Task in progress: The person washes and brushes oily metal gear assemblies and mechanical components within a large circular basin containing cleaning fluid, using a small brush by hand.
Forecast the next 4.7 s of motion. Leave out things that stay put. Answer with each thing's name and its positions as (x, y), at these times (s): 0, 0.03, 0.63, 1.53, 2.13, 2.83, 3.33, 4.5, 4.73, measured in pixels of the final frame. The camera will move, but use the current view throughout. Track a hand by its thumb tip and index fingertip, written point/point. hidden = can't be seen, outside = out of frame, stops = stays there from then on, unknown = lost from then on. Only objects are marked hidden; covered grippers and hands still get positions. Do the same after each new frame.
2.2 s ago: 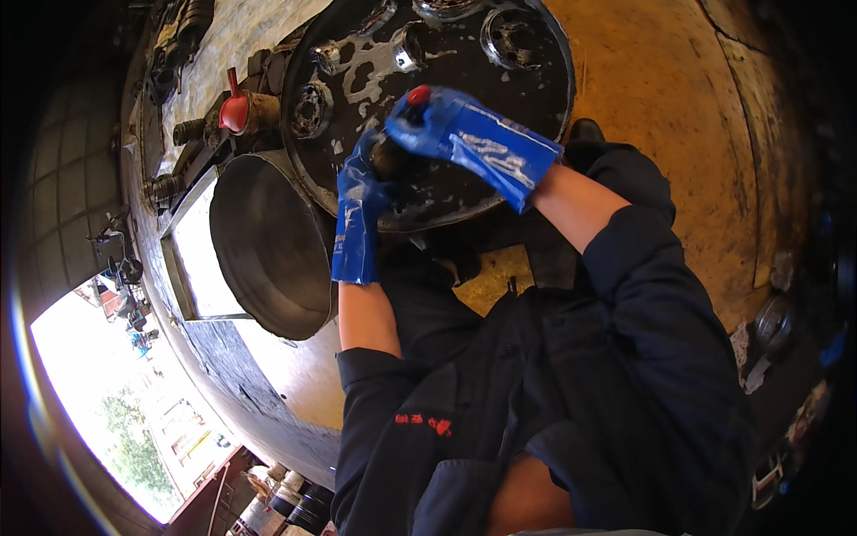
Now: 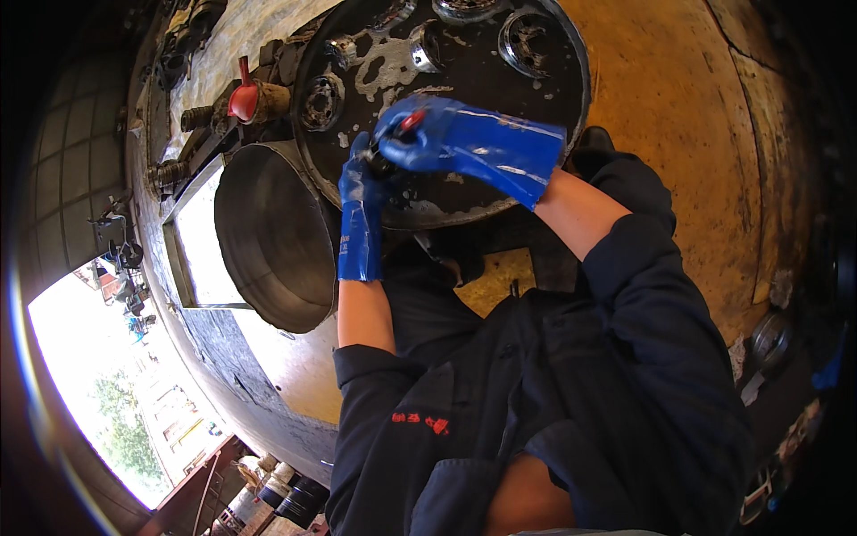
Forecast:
black brush with red-tipped handle: (396, 137) (401, 129) (434, 102) (448, 91) (424, 99) (427, 104) (449, 78) (418, 108) (445, 102)
round steel joint housing with bolt holes: (390, 161) (387, 162) (404, 150) (402, 148) (398, 146) (401, 148) (407, 138) (396, 153) (415, 142)
left hand: (394, 160)/(374, 136) (386, 155)/(370, 136) (405, 179)/(370, 137) (402, 165)/(374, 128) (399, 167)/(376, 129) (406, 166)/(374, 126) (405, 155)/(382, 117) (410, 169)/(369, 129) (422, 145)/(390, 114)
right hand: (389, 142)/(392, 140) (390, 142)/(396, 142) (418, 109)/(431, 104) (437, 94)/(448, 92) (421, 117)/(422, 114) (423, 111)/(435, 108) (430, 85)/(437, 88) (415, 120)/(428, 114) (441, 107)/(456, 98)

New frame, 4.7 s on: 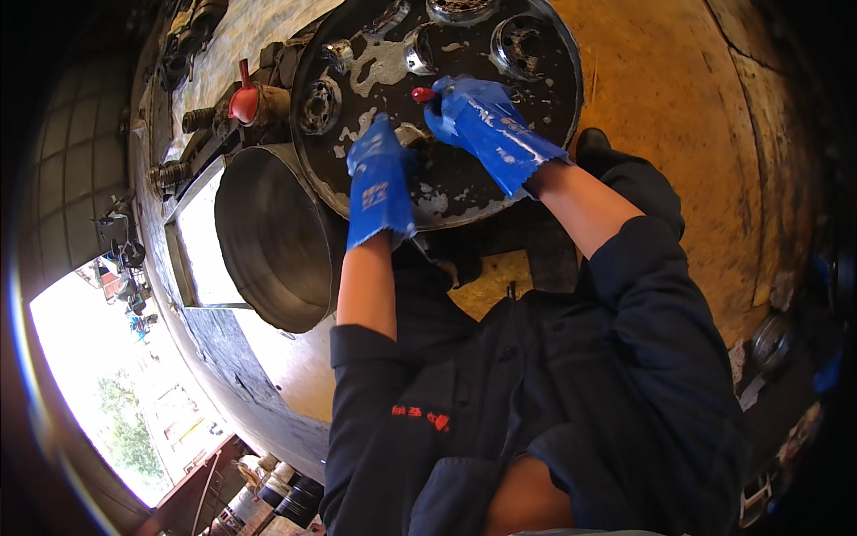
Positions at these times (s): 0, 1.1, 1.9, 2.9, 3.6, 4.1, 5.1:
black brush with red-tipped handle: (437, 106) (412, 126) (425, 92) (436, 102) (412, 110) (434, 92) (430, 116)
round steel joint housing with bolt holes: (408, 146) (394, 161) (386, 152) (406, 147) (392, 159) (395, 153) (419, 167)
left hand: (415, 149)/(383, 119) (411, 171)/(381, 135) (396, 172)/(363, 137) (413, 148)/(388, 115) (399, 174)/(372, 142) (395, 169)/(374, 136) (413, 167)/(416, 162)
right hand: (432, 110)/(447, 102) (395, 141)/(409, 146) (406, 103)/(421, 115) (422, 109)/(440, 103) (400, 115)/(414, 131) (416, 97)/(433, 96) (417, 127)/(424, 120)

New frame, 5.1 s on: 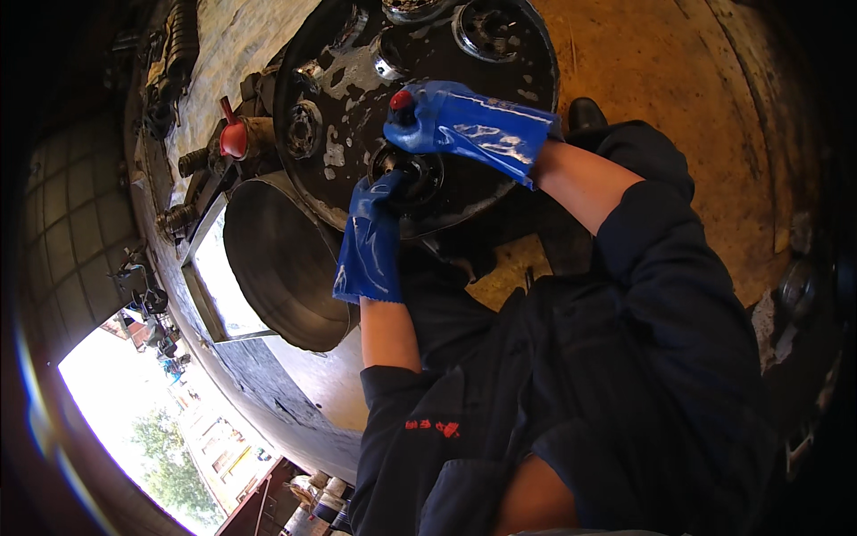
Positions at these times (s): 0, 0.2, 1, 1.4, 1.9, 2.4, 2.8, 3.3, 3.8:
black brush with red-tipped handle: (404, 121) (403, 133) (408, 122) (435, 101) (427, 121) (411, 122) (419, 98) (431, 114) (429, 80)
left hand: (401, 174)/(403, 168) (386, 166)/(391, 154) (376, 150)/(391, 164) (367, 152)/(382, 155) (356, 150)/(385, 157) (363, 149)/(389, 158) (360, 144)/(382, 158) (357, 150)/(383, 149) (418, 167)/(393, 147)
right hand: (393, 135)/(400, 126) (393, 140)/(403, 141) (400, 147)/(424, 143) (426, 114)/(450, 121) (408, 144)/(432, 141) (396, 141)/(401, 139) (408, 116)/(421, 119) (422, 134)/(439, 137) (416, 89)/(435, 90)

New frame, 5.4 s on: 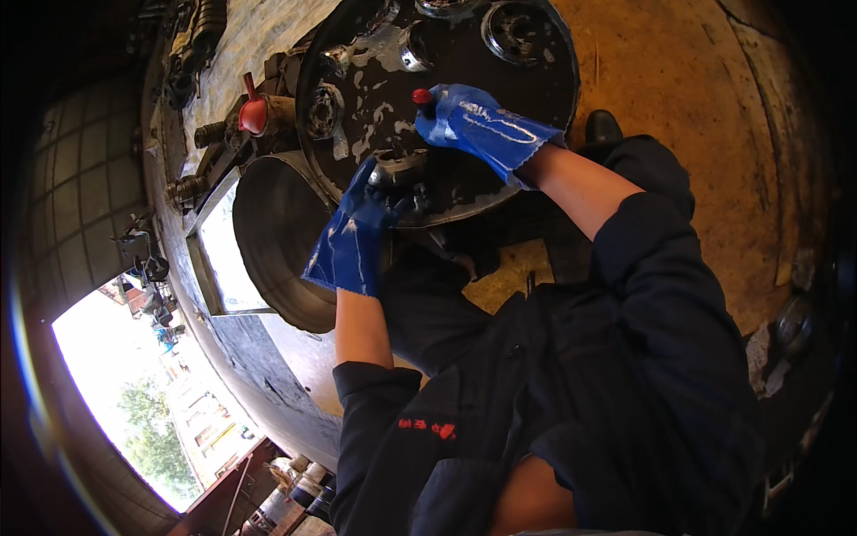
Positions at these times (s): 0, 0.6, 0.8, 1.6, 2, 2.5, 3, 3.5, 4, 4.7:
black brush with red-tipped handle: (428, 110) (451, 83) (405, 117) (458, 85) (425, 122) (456, 95) (437, 96) (445, 128) (422, 122) (448, 109)
round steel joint housing with bolt holes: (399, 176) (401, 152) (408, 151) (410, 147) (408, 150) (413, 146) (415, 144) (416, 144) (414, 149) (417, 142)
left hand: (384, 169)/(393, 165) (396, 154)/(401, 146) (405, 150)/(403, 141) (402, 143)/(405, 139) (360, 136)/(387, 133) (372, 129)/(399, 127) (363, 140)/(396, 135) (379, 129)/(395, 133) (387, 126)/(395, 137) (387, 125)/(393, 133)
right hand: (428, 117)/(437, 115) (433, 99)/(448, 106) (396, 131)/(409, 135) (436, 93)/(453, 96) (409, 142)/(416, 146) (454, 80)/(461, 75) (418, 113)/(428, 121) (448, 141)/(437, 124) (421, 137)/(423, 133) (458, 124)/(445, 123)

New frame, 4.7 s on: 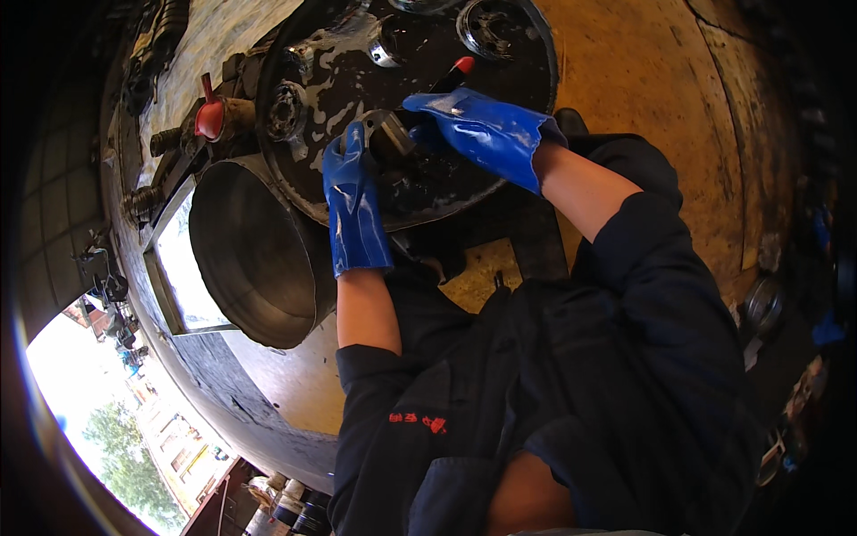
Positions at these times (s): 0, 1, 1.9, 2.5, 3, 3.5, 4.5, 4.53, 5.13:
black brush with red-tipped handle: (422, 107) (442, 140) (410, 119) (410, 111) (403, 140) (422, 174) (443, 96) (440, 97) (396, 124)
right hand: (433, 123)/(417, 122) (416, 162)/(402, 143) (408, 131)/(423, 138) (426, 119)/(400, 115) (397, 151)/(390, 131) (408, 160)/(394, 138) (440, 116)/(450, 114) (442, 117)/(449, 117) (388, 145)/(408, 144)

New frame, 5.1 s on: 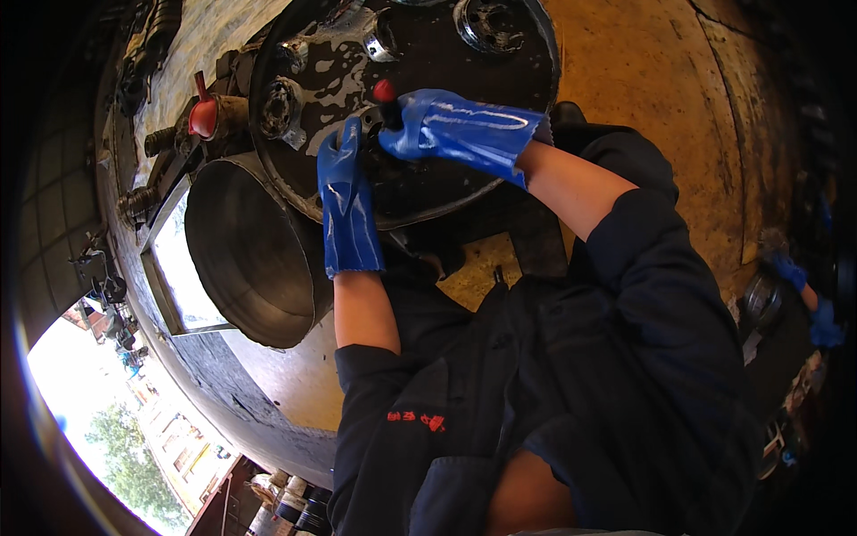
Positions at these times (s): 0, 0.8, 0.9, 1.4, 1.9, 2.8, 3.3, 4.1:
black brush with red-tipped handle: (392, 118) (420, 159) (403, 158) (413, 111) (390, 114) (422, 76) (390, 74) (429, 67)
round steel joint housing with bolt holes: (380, 141) (376, 141) (373, 144) (376, 143) (380, 149) (376, 141) (368, 150) (346, 137)
left hand: (348, 121)/(359, 127) (343, 117)/(361, 125) (340, 122)/(358, 130) (343, 120)/(358, 129) (305, 130)/(342, 124) (353, 125)/(357, 118) (351, 144)/(349, 131) (341, 137)/(338, 123)
right hand: (384, 140)/(405, 138) (381, 166)/(375, 139) (377, 156)/(371, 121) (415, 132)/(410, 126) (378, 129)/(372, 129) (404, 96)/(416, 94) (392, 92)/(403, 99) (419, 75)/(419, 79)

